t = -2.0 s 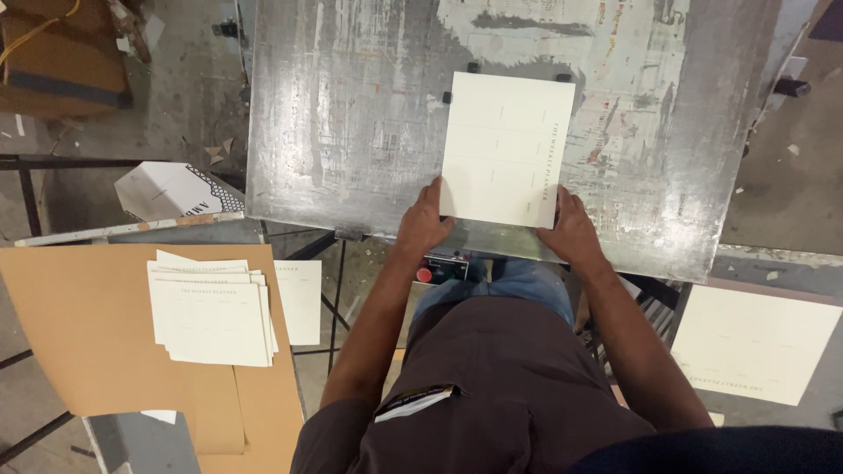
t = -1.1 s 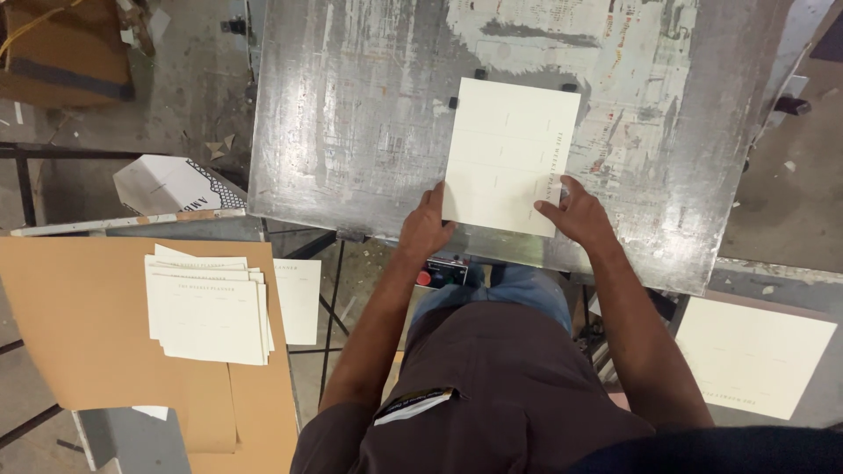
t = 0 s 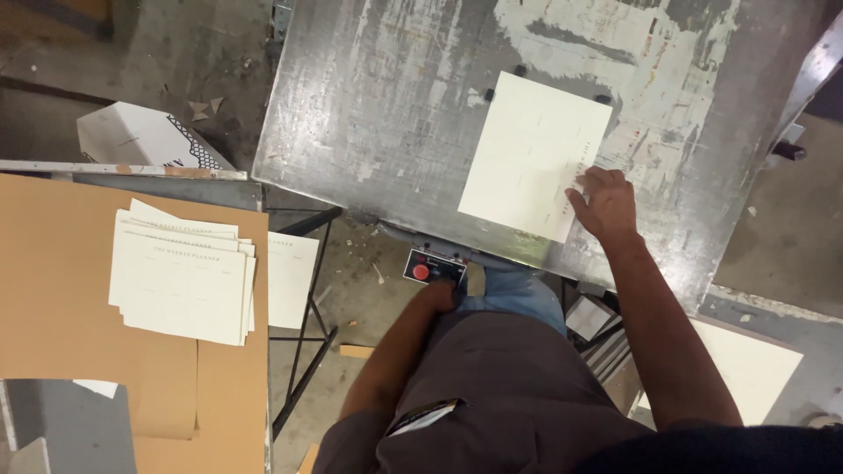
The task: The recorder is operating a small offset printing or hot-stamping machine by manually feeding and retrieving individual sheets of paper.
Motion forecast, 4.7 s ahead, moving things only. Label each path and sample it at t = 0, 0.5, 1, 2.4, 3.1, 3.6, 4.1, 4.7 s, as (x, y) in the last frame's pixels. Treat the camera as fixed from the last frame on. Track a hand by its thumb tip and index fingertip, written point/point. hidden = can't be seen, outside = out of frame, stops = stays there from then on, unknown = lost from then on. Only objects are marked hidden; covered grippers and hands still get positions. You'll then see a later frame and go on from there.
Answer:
cream printed planner sheet: (536, 155) (609, 105) (609, 105) (609, 105) (609, 105) (609, 105) (593, 92) (582, 78)
left hand: (458, 298)/(456, 287) (461, 298)/(461, 280) (429, 298)/(429, 293) (417, 297)/(419, 289) (479, 193)/(473, 178) (475, 179)/(472, 171) (479, 175)/(473, 171) (477, 152)/(472, 152)
right hand: (570, 193)/(580, 180) (593, 183)/(599, 147) (688, 139)/(722, 102) (557, 278)/(554, 263) (600, 207)/(606, 190) (594, 197)/(594, 191) (569, 201)/(587, 177) (580, 178)/(595, 162)

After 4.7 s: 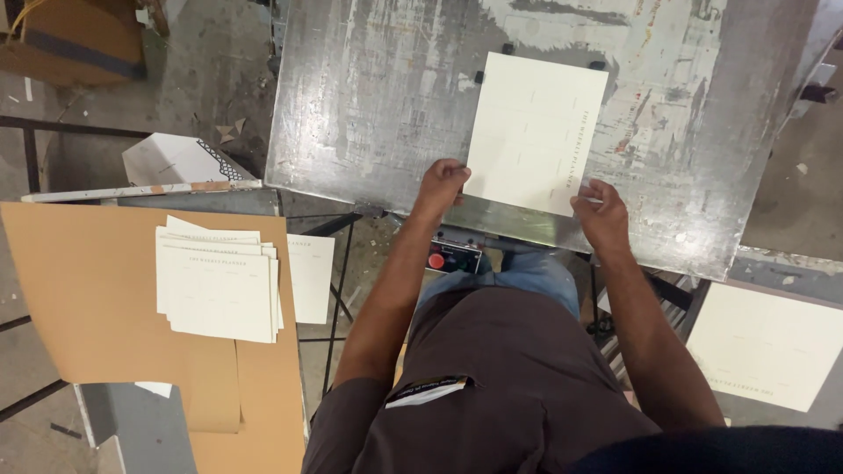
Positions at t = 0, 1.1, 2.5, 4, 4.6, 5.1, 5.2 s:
cream printed planner sheet: (536, 133) (517, 138) (496, 134) (595, 73) (540, 128) (537, 122) (544, 120)
left hand: (468, 172)/(465, 170) (467, 199)/(472, 192) (447, 201)/(452, 192) (467, 92)/(479, 89) (462, 173)/(468, 166) (457, 186)/(456, 178) (455, 186)/(454, 178)
right hand: (575, 199)/(592, 182) (579, 210)/(581, 198) (567, 205)/(567, 186) (551, 198)/(547, 194) (569, 202)/(567, 203) (573, 189)/(570, 187) (578, 193)/(576, 189)

